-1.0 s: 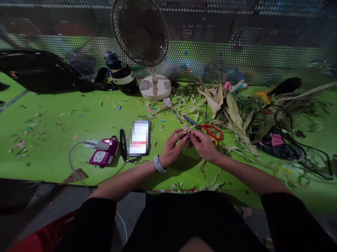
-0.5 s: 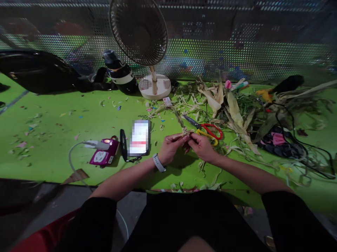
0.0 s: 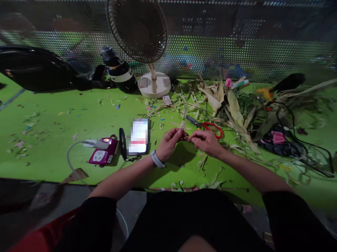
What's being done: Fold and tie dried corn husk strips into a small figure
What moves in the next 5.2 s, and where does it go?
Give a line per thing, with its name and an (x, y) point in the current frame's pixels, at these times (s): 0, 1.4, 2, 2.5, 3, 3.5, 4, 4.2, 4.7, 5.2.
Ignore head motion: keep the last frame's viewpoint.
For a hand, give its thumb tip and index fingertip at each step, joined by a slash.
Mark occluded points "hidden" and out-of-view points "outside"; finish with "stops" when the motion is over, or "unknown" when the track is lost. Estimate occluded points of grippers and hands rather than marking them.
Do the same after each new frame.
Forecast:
small knotted corn husk figure: (183, 127) (174, 118) (173, 118) (172, 117) (175, 117) (174, 116) (175, 120) (176, 123) (177, 124) (180, 126)
thin corn husk strip: hidden hidden hidden hidden hidden (250, 80) (195, 115) (182, 124) (197, 121) (189, 131)
left hand: (183, 132)/(185, 136) (175, 123)/(176, 129) (175, 123)/(175, 127) (174, 122)/(173, 127) (175, 123)/(176, 127) (175, 122)/(174, 125) (177, 123)/(177, 127) (178, 124)/(179, 128) (180, 126)/(179, 132) (182, 128)/(181, 134)
right hand: (189, 138)/(190, 142) (206, 115)/(207, 115) (224, 86)/(225, 89) (231, 56)/(226, 61) (227, 117)/(222, 114) (248, 79)/(253, 82) (195, 118)/(198, 119) (181, 128)/(182, 129) (195, 119)/(196, 120) (191, 132)/(192, 135)

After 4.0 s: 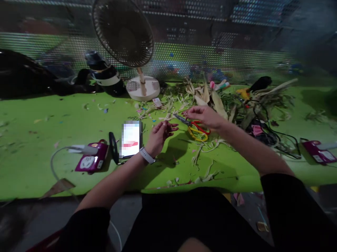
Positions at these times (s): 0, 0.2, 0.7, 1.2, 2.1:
small knotted corn husk figure: (166, 119) (168, 122) (168, 123) (172, 125) (175, 129)
thin corn husk strip: (185, 113) (173, 123) (186, 119) (181, 129) (182, 127)
left hand: (168, 122)/(169, 126) (170, 123)/(170, 127) (172, 124)/(171, 131) (173, 126)/(173, 132) (176, 132)/(175, 136)
right hand: (185, 116)/(187, 117) (173, 126)/(174, 128) (185, 117)/(186, 119) (182, 129)/(183, 132) (182, 129)/(183, 129)

